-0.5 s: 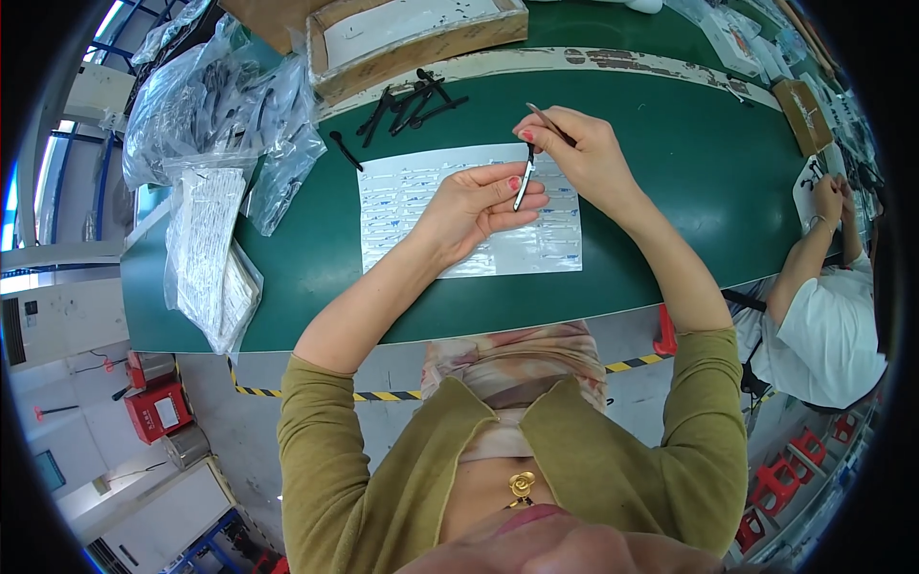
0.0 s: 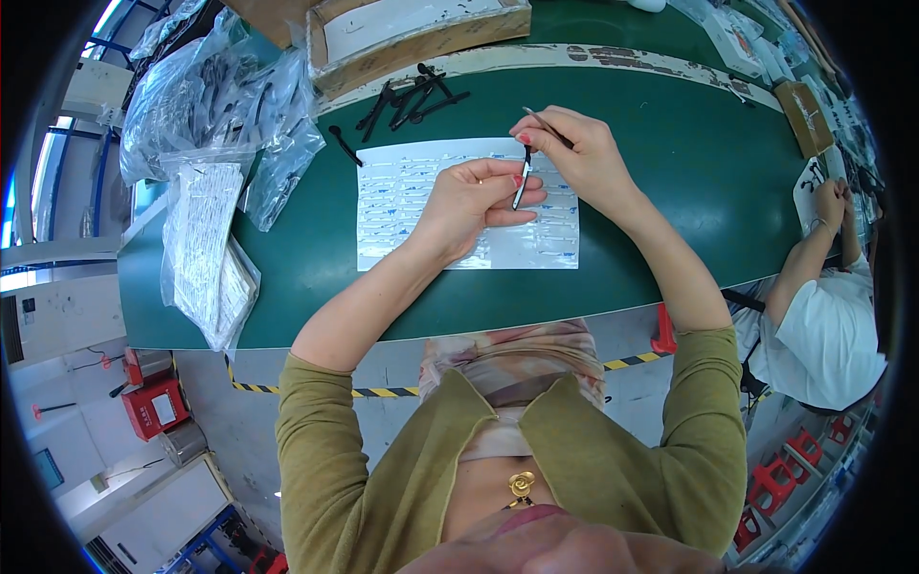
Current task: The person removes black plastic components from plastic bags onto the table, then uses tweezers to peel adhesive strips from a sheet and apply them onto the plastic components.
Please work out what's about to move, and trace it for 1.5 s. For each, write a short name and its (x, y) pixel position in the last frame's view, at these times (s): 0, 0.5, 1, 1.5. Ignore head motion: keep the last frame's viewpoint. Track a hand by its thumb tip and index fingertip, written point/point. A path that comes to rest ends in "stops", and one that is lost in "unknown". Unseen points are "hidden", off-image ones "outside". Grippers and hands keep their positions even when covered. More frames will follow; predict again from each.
slim black plastic component: (523, 177) (524, 177) (525, 177) (504, 133)
left hand: (515, 176)/(526, 170) (518, 184)/(528, 172) (518, 183)/(527, 172) (470, 131)/(480, 121)

